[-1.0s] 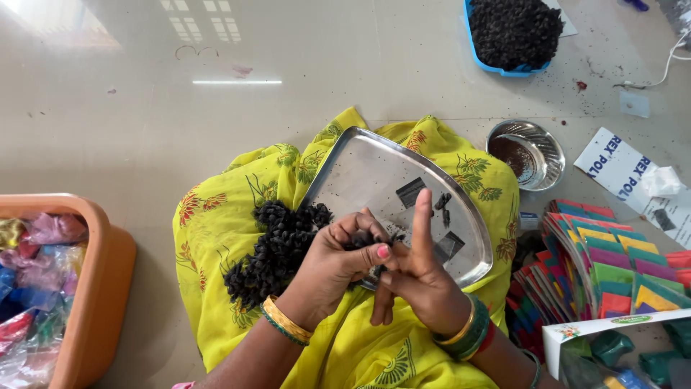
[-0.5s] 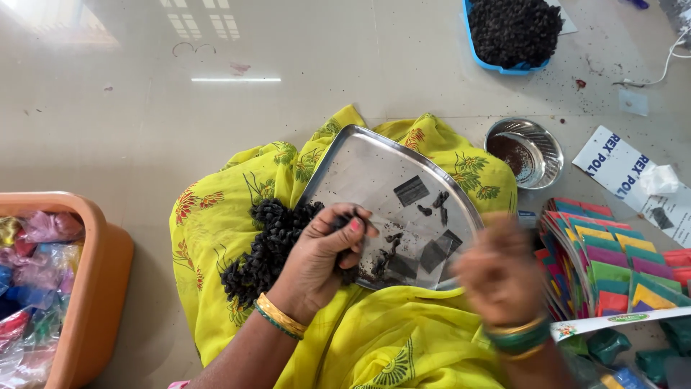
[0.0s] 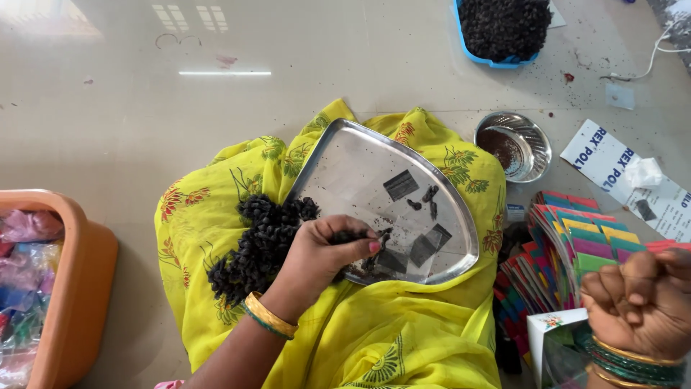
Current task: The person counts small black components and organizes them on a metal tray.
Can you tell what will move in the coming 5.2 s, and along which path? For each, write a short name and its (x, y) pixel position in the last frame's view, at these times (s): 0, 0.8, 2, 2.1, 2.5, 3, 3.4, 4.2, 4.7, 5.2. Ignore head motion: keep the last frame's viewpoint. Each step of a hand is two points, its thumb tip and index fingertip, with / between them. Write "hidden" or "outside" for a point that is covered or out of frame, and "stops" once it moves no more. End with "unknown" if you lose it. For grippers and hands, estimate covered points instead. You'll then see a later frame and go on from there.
left hand: (374, 246)/(374, 239) (360, 229)/(360, 228) (376, 246)/(376, 239) (377, 248)/(373, 243) (387, 250)/(386, 244) (372, 230)/(370, 228) (401, 268)/(403, 263) (359, 232)/(350, 224) (347, 218)/(351, 212) (376, 249)/(371, 243)
right hand: (651, 273)/(664, 262) (429, 212)/(440, 205) (415, 256)/(409, 255) (424, 244)/(417, 246) (394, 241)/(388, 243) (395, 259)/(392, 261) (442, 235)/(434, 234) (395, 276)/(376, 227) (533, 230)/(559, 171) (379, 266)/(402, 184)

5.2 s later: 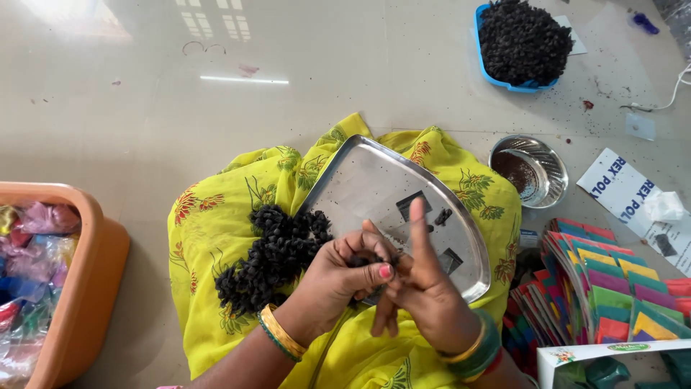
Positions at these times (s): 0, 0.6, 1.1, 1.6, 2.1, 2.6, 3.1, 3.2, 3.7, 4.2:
small black clove: (430, 228) (430, 228) (430, 228) (438, 213) hidden hidden hidden hidden hidden hidden
left hand: (387, 268)/(382, 261) (357, 240)/(365, 233) (385, 274)/(381, 274) (373, 241)/(372, 242) (377, 253)/(378, 251) (383, 268)/(379, 265) (391, 270)/(391, 262) (396, 275)/(395, 273) (381, 260)/(369, 250) (368, 251)/(360, 245)
right hand: (389, 285)/(417, 204) (601, 278)/(595, 277) (471, 240)/(472, 232) (446, 220)/(448, 214) (395, 263)/(395, 248) (428, 270)/(421, 273) (397, 254)/(385, 250) (417, 233)/(410, 235) (465, 319)/(435, 308) (393, 299)/(389, 249)

